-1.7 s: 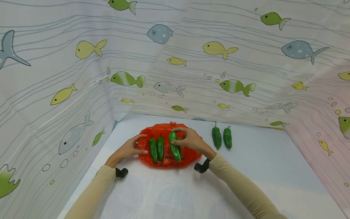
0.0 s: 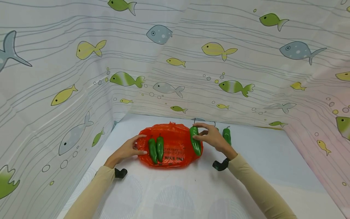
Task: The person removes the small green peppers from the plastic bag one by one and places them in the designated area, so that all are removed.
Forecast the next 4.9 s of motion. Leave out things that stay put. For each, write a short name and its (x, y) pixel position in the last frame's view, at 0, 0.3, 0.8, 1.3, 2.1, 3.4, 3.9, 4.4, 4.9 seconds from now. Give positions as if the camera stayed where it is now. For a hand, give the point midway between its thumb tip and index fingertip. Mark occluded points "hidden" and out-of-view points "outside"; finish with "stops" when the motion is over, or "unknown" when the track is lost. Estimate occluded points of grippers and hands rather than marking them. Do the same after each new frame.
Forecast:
small green pepper: (196, 141) (200, 141) (211, 140) (219, 140) (230, 141) (240, 142) (240, 144) (239, 143) (238, 140)
right hand: (190, 132) (195, 132) (206, 131) (215, 131) (226, 132) (236, 134) (237, 136) (236, 135) (236, 133)

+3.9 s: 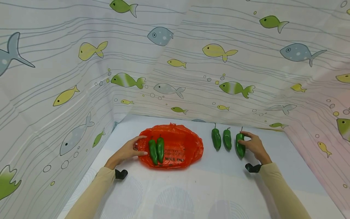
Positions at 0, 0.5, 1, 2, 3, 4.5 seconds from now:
right hand: (237, 137) (237, 136) (236, 134) (236, 129) (216, 125) (189, 131)

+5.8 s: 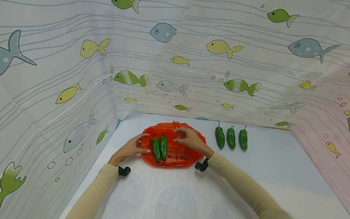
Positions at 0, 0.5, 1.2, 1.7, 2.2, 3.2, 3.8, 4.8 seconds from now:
small green pepper: (164, 148) (164, 148) (163, 149) (163, 149) (163, 150) (166, 151) (167, 150) (171, 150)
right hand: (170, 137) (164, 140) (158, 141) (157, 141) (157, 141) (157, 143) (158, 140) (162, 140)

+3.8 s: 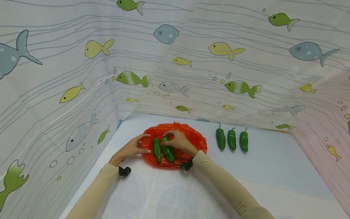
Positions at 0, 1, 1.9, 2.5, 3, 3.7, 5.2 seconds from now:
small green pepper: (168, 150) (172, 151) (181, 145) (189, 143) (195, 142) (205, 141) (230, 144)
right hand: (159, 141) (163, 140) (174, 133) (182, 132) (190, 130) (200, 130) (227, 132)

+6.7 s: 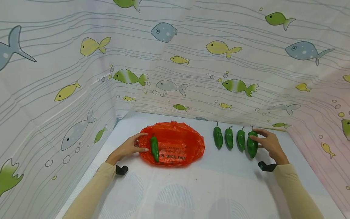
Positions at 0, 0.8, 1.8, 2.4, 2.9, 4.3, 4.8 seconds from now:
right hand: (250, 133) (250, 132) (247, 131) (250, 128) (236, 125) (183, 131) (168, 136)

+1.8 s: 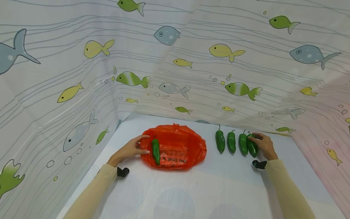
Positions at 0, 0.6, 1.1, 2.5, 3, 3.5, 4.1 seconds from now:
right hand: (250, 135) (253, 131) (239, 128) (185, 134) (170, 138) (160, 142) (152, 143)

